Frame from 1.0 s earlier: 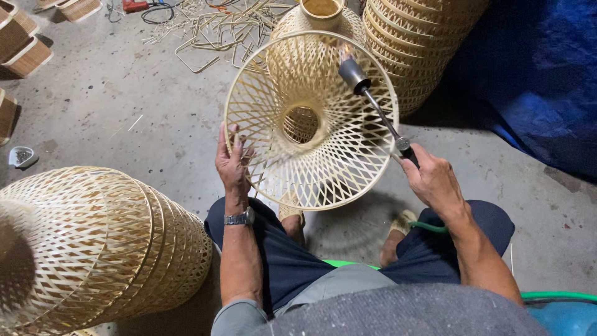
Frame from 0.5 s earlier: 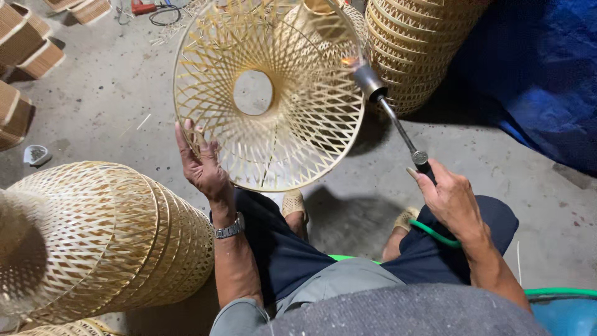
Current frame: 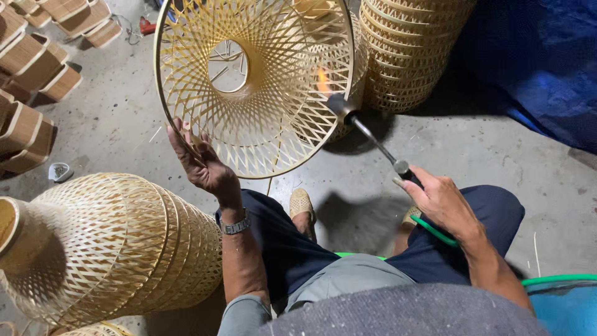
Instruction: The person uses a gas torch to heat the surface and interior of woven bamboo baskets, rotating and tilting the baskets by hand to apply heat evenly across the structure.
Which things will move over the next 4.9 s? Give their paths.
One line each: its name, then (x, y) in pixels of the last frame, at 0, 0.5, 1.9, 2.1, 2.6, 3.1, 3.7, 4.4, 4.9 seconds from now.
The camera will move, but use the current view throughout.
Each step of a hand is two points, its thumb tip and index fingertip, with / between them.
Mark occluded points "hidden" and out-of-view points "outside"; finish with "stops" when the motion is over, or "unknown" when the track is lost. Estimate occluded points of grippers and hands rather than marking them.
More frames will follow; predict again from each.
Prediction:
woven bamboo basket: (254, 80) (286, 82) (281, 57) (279, 55) (295, 54) (337, 62) (302, 59) (294, 70) (289, 74)
gas torch with green hose: (371, 138) (345, 109) (337, 111) (330, 127) (321, 112) (303, 103) (307, 109) (290, 108) (314, 87)
left hand: (200, 143)/(169, 130) (228, 144)/(199, 128) (200, 123)/(171, 106) (192, 120)/(167, 103) (188, 115)/(164, 106) (206, 121)/(169, 110) (210, 127)/(201, 110) (210, 130)/(204, 115) (210, 131)/(203, 116)
right hand: (405, 184)/(405, 168) (372, 154)/(366, 146) (371, 149)/(377, 146) (373, 159)/(379, 161) (368, 159)/(367, 169) (357, 159)/(357, 172) (357, 159)/(349, 155) (332, 147)/(329, 140) (342, 136)/(341, 126)

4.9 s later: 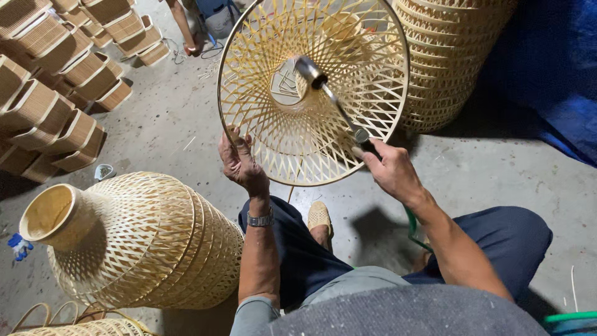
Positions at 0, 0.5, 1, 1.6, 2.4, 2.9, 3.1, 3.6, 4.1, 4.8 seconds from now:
woven bamboo basket: (312, 91) (306, 93) (306, 93) (307, 95) (313, 97) (315, 99) (313, 99) (298, 95) (311, 94) (309, 99)
gas torch with green hose: (336, 104) (377, 93) (342, 104) (334, 113) (320, 147) (373, 105) (376, 109) (391, 121) (293, 131) (334, 111)
right hand: (359, 151)/(360, 141) (381, 143)/(384, 138) (361, 150)/(364, 142) (355, 155)/(359, 151) (350, 178)/(351, 181) (386, 148)/(394, 146) (384, 154)/(391, 153) (401, 167)/(404, 175) (341, 170)/(336, 164) (360, 154)/(366, 148)

